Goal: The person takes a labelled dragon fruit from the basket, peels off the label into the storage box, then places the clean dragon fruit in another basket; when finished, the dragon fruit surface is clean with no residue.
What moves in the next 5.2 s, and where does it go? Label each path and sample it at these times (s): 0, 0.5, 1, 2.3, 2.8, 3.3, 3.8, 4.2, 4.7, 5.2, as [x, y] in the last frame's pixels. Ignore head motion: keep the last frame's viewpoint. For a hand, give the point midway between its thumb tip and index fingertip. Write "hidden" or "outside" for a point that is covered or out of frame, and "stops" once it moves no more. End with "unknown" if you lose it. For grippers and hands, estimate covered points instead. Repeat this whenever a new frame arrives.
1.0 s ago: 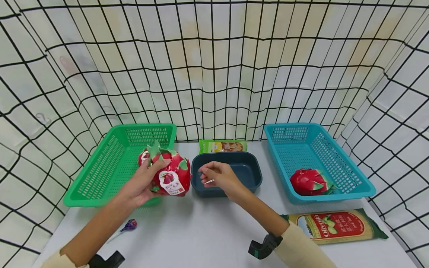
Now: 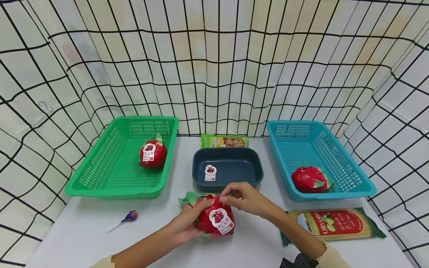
red dragon fruit: [214, 215] [221, 211] stops
white and red fruit label sticker: [221, 221] [231, 212] [230, 213] [237, 214] [235, 198] [235, 169] [229, 163] [226, 165] [226, 172] [225, 172]
left hand: [197, 200] [208, 196] [208, 199] stops
right hand: [212, 198] [219, 201] [221, 201] [228, 205] [227, 188] [229, 164] [225, 160] [222, 164] [221, 169] [220, 170]

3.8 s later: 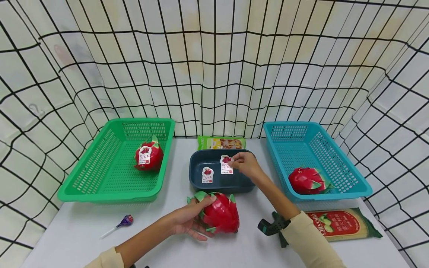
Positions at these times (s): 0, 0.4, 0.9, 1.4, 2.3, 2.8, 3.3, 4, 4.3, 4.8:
red dragon fruit: [219, 213] [220, 213] [220, 213] [220, 213] [221, 214] [223, 217] [222, 218] [217, 239] [219, 246] [237, 229]
white and red fruit label sticker: [227, 165] [223, 167] [223, 174] stops
left hand: [203, 203] [203, 203] [203, 203] [202, 202] [205, 205] [207, 207] [206, 207] [203, 219] [209, 227] [226, 206]
right hand: [222, 161] [219, 166] [218, 170] [217, 172] [220, 170] [229, 158] [276, 135] [338, 155] [340, 160] [339, 160]

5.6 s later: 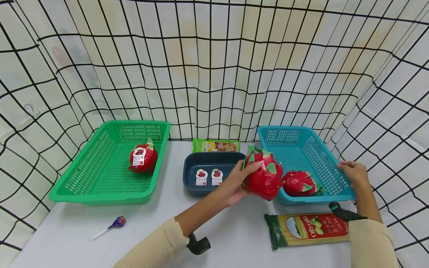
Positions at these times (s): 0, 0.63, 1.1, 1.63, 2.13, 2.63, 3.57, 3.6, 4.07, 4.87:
red dragon fruit: [263, 175] [285, 155] [293, 150] [291, 153] [294, 156] [301, 157] stops
left hand: [249, 163] [270, 144] [277, 141] [278, 145] [279, 148] [288, 151] [293, 150] [293, 150] [285, 149] [280, 135]

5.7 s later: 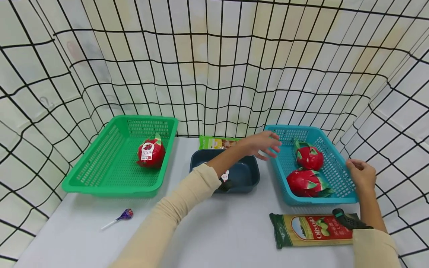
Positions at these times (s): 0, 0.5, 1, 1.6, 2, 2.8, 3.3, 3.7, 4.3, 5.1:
red dragon fruit: [151, 153] [151, 153] [151, 153] [151, 153] [151, 154] [152, 153] [152, 153] [153, 153] [147, 145] [169, 140]
white and red fruit label sticker: [147, 151] [147, 151] [147, 151] [147, 151] [147, 152] [149, 151] [154, 150] [155, 152] [149, 143] [173, 143]
left hand: [271, 141] [245, 141] [194, 125] [140, 131] [136, 142] [141, 145] [143, 147] [144, 146] [138, 136] [156, 130]
right hand: [338, 159] [320, 145] [249, 145] [180, 173] [159, 172] [154, 170] [153, 171] [153, 171] [154, 171] [182, 163]

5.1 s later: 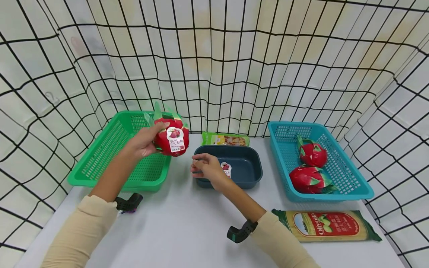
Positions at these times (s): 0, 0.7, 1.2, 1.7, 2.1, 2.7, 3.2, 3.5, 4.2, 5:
red dragon fruit: [172, 136] [204, 198] [212, 214] [215, 209] stops
white and red fruit label sticker: [176, 139] [209, 205] [219, 218] [223, 209] [223, 209] [224, 209] [224, 209] [223, 211] [226, 210] [239, 195]
left hand: [159, 125] [186, 180] [192, 196] [193, 193] [196, 194] stops
right hand: [185, 159] [218, 167] [218, 182] [216, 189] [213, 195] [213, 197] [211, 196] [211, 198] [215, 198] [228, 191]

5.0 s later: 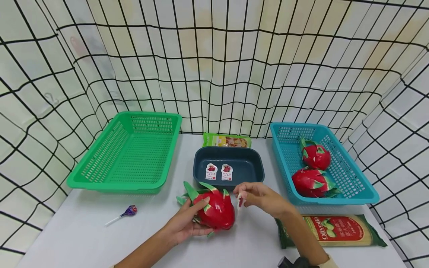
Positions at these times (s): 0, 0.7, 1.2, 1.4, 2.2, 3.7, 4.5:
red dragon fruit: [214, 210] [216, 212] [216, 212] [216, 212] [216, 212] [215, 213] [220, 217]
white and red fruit label sticker: [241, 199] [248, 166] [243, 167] [243, 169] [241, 172] stops
right hand: [230, 195] [241, 159] [235, 162] [235, 164] [234, 167] [233, 170] [258, 148]

